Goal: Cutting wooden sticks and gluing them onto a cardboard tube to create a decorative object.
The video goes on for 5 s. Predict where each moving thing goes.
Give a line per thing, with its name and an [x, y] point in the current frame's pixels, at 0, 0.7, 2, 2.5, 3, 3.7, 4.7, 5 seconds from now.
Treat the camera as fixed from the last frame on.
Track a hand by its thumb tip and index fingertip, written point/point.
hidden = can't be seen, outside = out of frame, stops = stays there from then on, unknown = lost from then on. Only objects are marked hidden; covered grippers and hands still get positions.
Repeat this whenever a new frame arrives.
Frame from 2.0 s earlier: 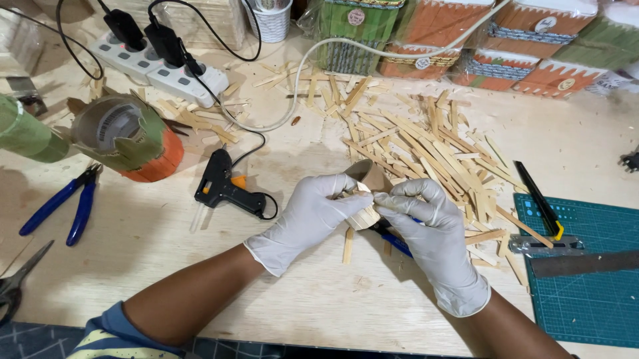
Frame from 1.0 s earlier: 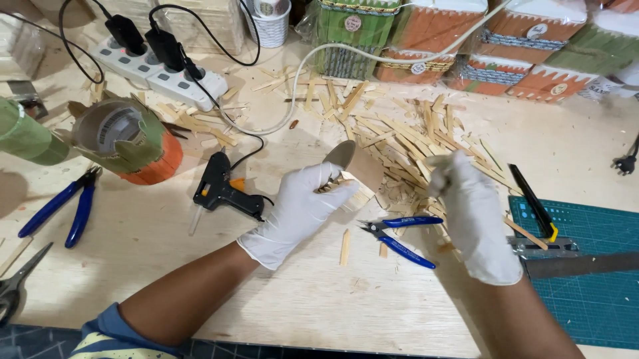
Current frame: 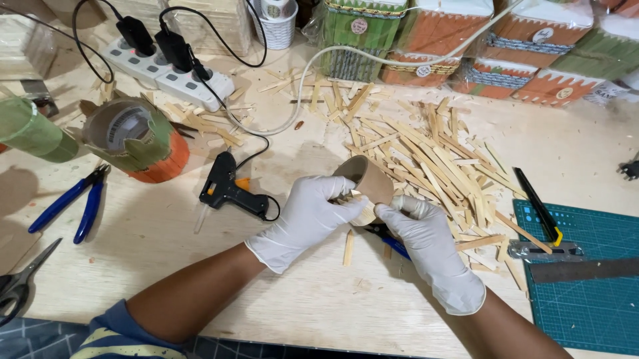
cardboard tube with glued sticks: [364, 188] [352, 174] [343, 181] [343, 187] [330, 172] stops
short pointed wooden stick: [348, 248] [348, 248] [348, 248] [348, 248] [348, 248] [348, 248] [339, 269] [308, 274]
left hand: [365, 202]/[363, 198] [354, 191]/[345, 183] [344, 178]/[326, 186] [356, 213]/[343, 216] [419, 197]/[421, 149] [432, 183]/[430, 163] [309, 287]/[307, 271] [279, 289]/[271, 280]
right hand: [371, 207]/[378, 216] [394, 196]/[401, 178] [499, 145]/[499, 149] [459, 159]/[462, 150] [449, 168]/[444, 169] [420, 185]/[420, 180] [362, 268]/[349, 277] [336, 281]/[305, 286]

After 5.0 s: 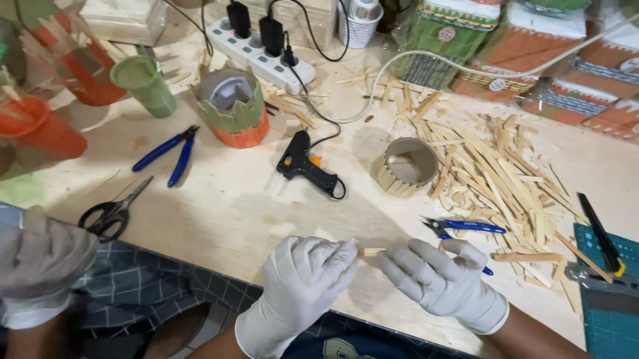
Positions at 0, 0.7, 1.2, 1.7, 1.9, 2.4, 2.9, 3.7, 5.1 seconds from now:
black hot glue gun: [303, 164] [295, 159] [366, 149] [369, 158] [363, 164] [356, 165] [356, 165] [354, 163] [316, 178]
short pointed wooden stick: [371, 251] [278, 186] [294, 107] [312, 136] [314, 139] [315, 146] [316, 149] [316, 148] [278, 121]
left hand: [356, 253]/[352, 243] [278, 206]/[271, 202] [291, 129]/[290, 129] [307, 151]/[305, 160] [306, 154]/[306, 158] [310, 160]/[306, 169] [311, 162]/[310, 166] [311, 162]/[309, 166] [274, 142]/[273, 147]
right hand: [406, 258]/[377, 257] [316, 194]/[318, 153] [362, 171]/[366, 150] [370, 176]/[353, 181] [364, 181]/[348, 186] [359, 185]/[361, 217] [360, 185]/[351, 197] [357, 185]/[356, 210] [337, 200]/[340, 173]

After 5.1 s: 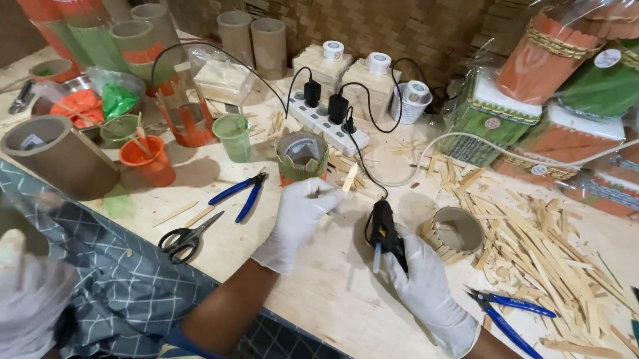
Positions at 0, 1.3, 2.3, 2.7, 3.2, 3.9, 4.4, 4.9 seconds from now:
cardboard tube with glued sticks: [452, 234] [452, 234] [460, 230] [487, 240] [488, 241] [487, 245] stops
black hot glue gun: [384, 231] [352, 204] stops
short pointed wooden stick: [349, 178] [496, 249] [560, 249] [545, 237] [512, 256] [486, 255] stops
left hand: [343, 195]/[343, 199] [486, 265]/[486, 268] [451, 262]/[454, 251] [488, 272]/[470, 256] [501, 273]/[484, 263] [492, 276]/[482, 264] [490, 276]/[474, 265] [482, 259]/[474, 262]
right hand: [389, 255]/[393, 230] [489, 266]/[489, 251] [567, 240]/[561, 236] [538, 247]/[539, 240] [509, 262]/[518, 253] [502, 271]/[502, 263] [505, 269]/[503, 262] [518, 265]/[520, 259]

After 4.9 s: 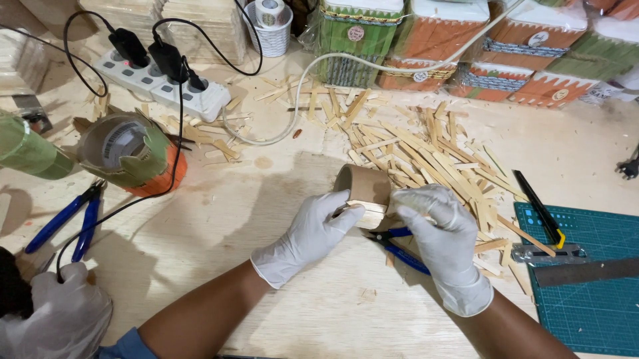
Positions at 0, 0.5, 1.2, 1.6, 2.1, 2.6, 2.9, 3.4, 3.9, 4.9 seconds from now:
cardboard tube with glued sticks: [362, 195] [366, 197] [366, 198] [366, 198] [365, 200] [360, 202] [362, 205] [365, 206] [361, 209] [387, 221]
short pointed wooden stick: [367, 205] [366, 207] [366, 208] [366, 208] [367, 211] [365, 209] [364, 212] [370, 216] [367, 218] [392, 219]
left hand: [362, 208]/[357, 213] [364, 212]/[364, 205] [363, 213]/[366, 199] [366, 213]/[369, 200] [364, 203]/[368, 210] [351, 199]/[361, 202] [358, 199]/[366, 202] [368, 210]/[369, 208] [355, 207]/[354, 219] [407, 266]/[387, 243]
right hand: [395, 205]/[395, 198] [381, 206]/[387, 196] [378, 211]/[392, 198] [380, 211]/[393, 198] [379, 211]/[392, 195] [389, 205]/[390, 195] [380, 212]/[388, 199] [380, 217]/[392, 205] [372, 216]/[379, 207] [407, 217]/[407, 203]

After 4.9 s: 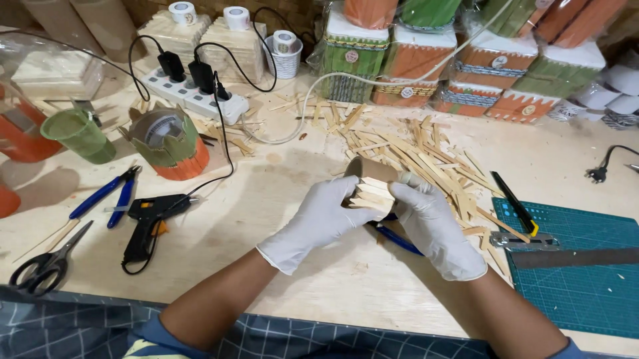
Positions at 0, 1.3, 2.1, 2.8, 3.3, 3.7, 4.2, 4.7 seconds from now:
cardboard tube with glued sticks: [371, 186] [369, 181] [357, 178] [341, 190] [338, 181] [323, 177] [343, 206] [349, 214]
short pointed wooden stick: [375, 183] [384, 187] [369, 167] [356, 185] [358, 179] hidden hidden hidden
blue-handled cutters: [393, 235] [393, 235] [393, 235] [393, 235] [393, 235] [392, 225] [421, 206] [422, 202]
left hand: [386, 216]/[371, 202] [333, 184]/[332, 170] [353, 190]/[353, 169] [351, 188]/[349, 183] [326, 206]/[345, 173] [328, 203]/[339, 175] [352, 236]/[354, 214] [357, 144]/[365, 144]
right hand: [388, 184]/[389, 174] [395, 180]/[372, 171] [369, 197]/[379, 165] [348, 203]/[357, 180] [361, 192]/[369, 171] [396, 237]/[396, 205] [427, 210]/[431, 188] [435, 176]/[441, 169]

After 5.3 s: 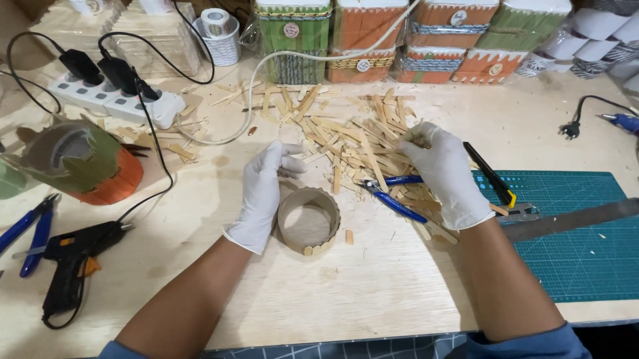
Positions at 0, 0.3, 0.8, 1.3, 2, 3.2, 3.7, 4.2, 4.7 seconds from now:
long flat wooden stick: hidden [404, 141] [368, 140] [378, 132] [341, 167] [331, 152] [344, 132] hidden hidden
left hand: [279, 144]/[303, 149] [270, 141]/[297, 145] [297, 149]/[302, 146] [287, 148]/[296, 145] [289, 138]/[307, 144] [297, 144]/[297, 142] [296, 139]/[297, 136] [280, 138]/[289, 142] [278, 138]/[289, 145]
right hand: [399, 145]/[405, 140] [395, 143]/[399, 135] [382, 143]/[382, 137] [398, 138]/[394, 128] [358, 164]/[361, 153] [348, 166]/[358, 146] [381, 137]/[377, 141] [407, 139]/[427, 123] [398, 149]/[407, 142]

